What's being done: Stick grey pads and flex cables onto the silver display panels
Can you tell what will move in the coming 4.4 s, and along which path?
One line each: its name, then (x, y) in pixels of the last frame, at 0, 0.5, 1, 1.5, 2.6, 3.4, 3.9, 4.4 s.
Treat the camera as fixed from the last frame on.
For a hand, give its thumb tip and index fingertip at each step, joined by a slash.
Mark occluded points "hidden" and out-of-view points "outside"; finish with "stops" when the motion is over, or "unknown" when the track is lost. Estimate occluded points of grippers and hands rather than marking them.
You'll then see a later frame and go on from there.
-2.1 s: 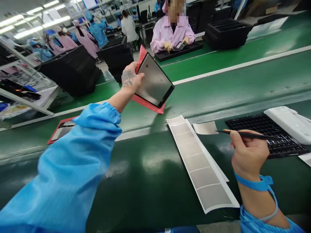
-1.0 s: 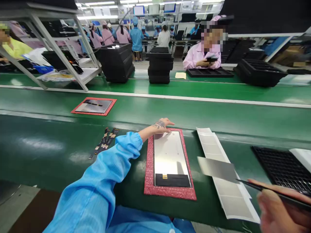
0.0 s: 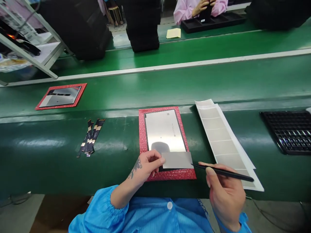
black tweezers: (224, 172) (213, 172) stops
left hand: (167, 159)/(160, 164) (165, 162)/(163, 169) (166, 163)/(164, 169) (166, 163)/(164, 169) (165, 163)/(163, 169) (166, 163)/(164, 169) (166, 162)/(162, 167) (175, 170)/(180, 165)
right hand: (204, 168)/(211, 166) (200, 166)/(202, 166) (199, 167)/(201, 166) stops

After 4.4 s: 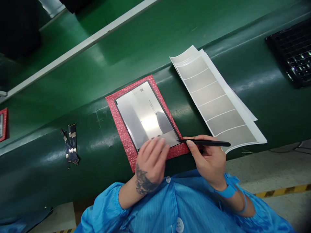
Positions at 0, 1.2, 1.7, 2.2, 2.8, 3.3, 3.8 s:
black tweezers: (205, 142) (221, 147) (176, 145) (161, 148) (142, 152) (153, 130) (148, 136)
black flex cable: hidden hidden hidden hidden (132, 131) (153, 118) (147, 122)
left hand: (163, 153)/(168, 145) (181, 167)/(171, 138) (155, 169)/(144, 142) (81, 154)/(76, 155) (122, 157)/(134, 153) (140, 152)/(145, 146) (140, 157)/(146, 151)
right hand: (187, 141)/(191, 138) (200, 142)/(207, 142) (165, 149)/(167, 143) unknown

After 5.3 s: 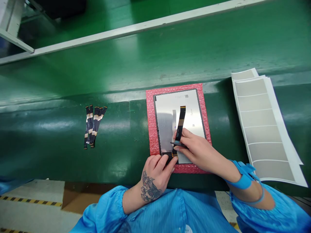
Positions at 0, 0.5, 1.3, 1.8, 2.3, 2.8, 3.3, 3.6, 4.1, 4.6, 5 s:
silver display panel on red bubble wrap: (179, 126) (179, 126) (187, 132) (153, 78) (202, 30) (243, 38) stops
black tweezers: (178, 144) (182, 139) (218, 171) (296, 187) outside outside outside outside outside outside outside
grey adhesive pad: (185, 158) (185, 158) (198, 161) (132, 97) (135, 82) (138, 62) hidden hidden hidden hidden hidden
black flex cable: (180, 129) (177, 129) (178, 134) (138, 79) (143, 69) (154, 51) (154, 51) (154, 51) (154, 51) hidden hidden
left hand: (170, 165)/(176, 158) (171, 164)/(176, 155) (160, 161)/(157, 142) (118, 55)/(125, 69) (193, 55)/(191, 48) (268, 173)/(284, 158) (272, 175)/(284, 158) (270, 175)/(283, 158) (272, 175)/(282, 157) (274, 175)/(284, 158) (272, 175)/(283, 154)
right hand: (177, 145)/(172, 144) (179, 139)/(181, 136) (212, 166)/(207, 162) unknown

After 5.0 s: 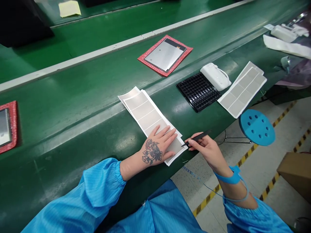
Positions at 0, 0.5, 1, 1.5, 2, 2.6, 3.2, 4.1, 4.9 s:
black tweezers: (195, 138) (192, 135) (189, 128) (190, 127) (191, 130) (186, 127) (183, 124) (182, 121) (180, 118)
left hand: (175, 154)/(176, 135) (177, 154)/(174, 131) (176, 154)/(174, 131) (176, 154)/(170, 129) (177, 154)/(170, 129) (177, 153)/(169, 128) (179, 155)/(168, 129) (179, 155)/(168, 133) (178, 156)/(167, 134)
right hand: (189, 140)/(191, 140) (186, 136)/(187, 136) (182, 131)/(184, 129) (181, 129)/(184, 128) (181, 132)/(185, 130) (179, 129)/(183, 127) (177, 126)/(180, 124) (175, 123)/(179, 121) (171, 120)/(176, 119)

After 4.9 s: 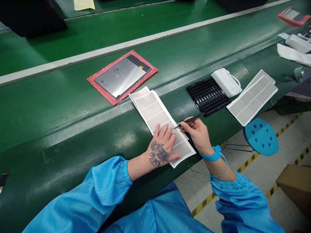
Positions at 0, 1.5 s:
black tweezers: (189, 121) (170, 90)
left hand: (183, 159)/(174, 136) (167, 122)/(164, 110)
right hand: (181, 123)/(184, 122) (161, 92)/(166, 94)

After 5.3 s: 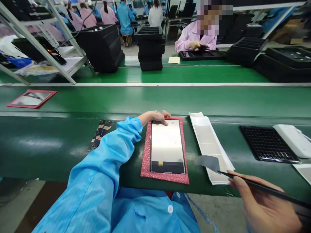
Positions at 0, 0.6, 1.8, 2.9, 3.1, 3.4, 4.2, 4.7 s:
black tweezers: (265, 188) (208, 163) (206, 166) (202, 174) (203, 173) (203, 173) (216, 168) (214, 166)
grey adhesive pad: (207, 162) (176, 158) (173, 162) (171, 166) (172, 165) (171, 166) (186, 161) (184, 160)
left hand: (168, 124)/(173, 120) (169, 165)/(162, 159) (162, 158)/(160, 167) (166, 162)/(161, 169) (166, 161)/(161, 168) (167, 162)/(162, 168) (168, 156)/(168, 159) (168, 155)/(167, 158)
right hand: (231, 174)/(235, 173) (191, 163)/(195, 159) (192, 163)/(195, 163) (192, 169)/(192, 169) (192, 169)/(192, 169) (192, 169)/(192, 169) (206, 164)/(215, 164) (204, 161)/(213, 162)

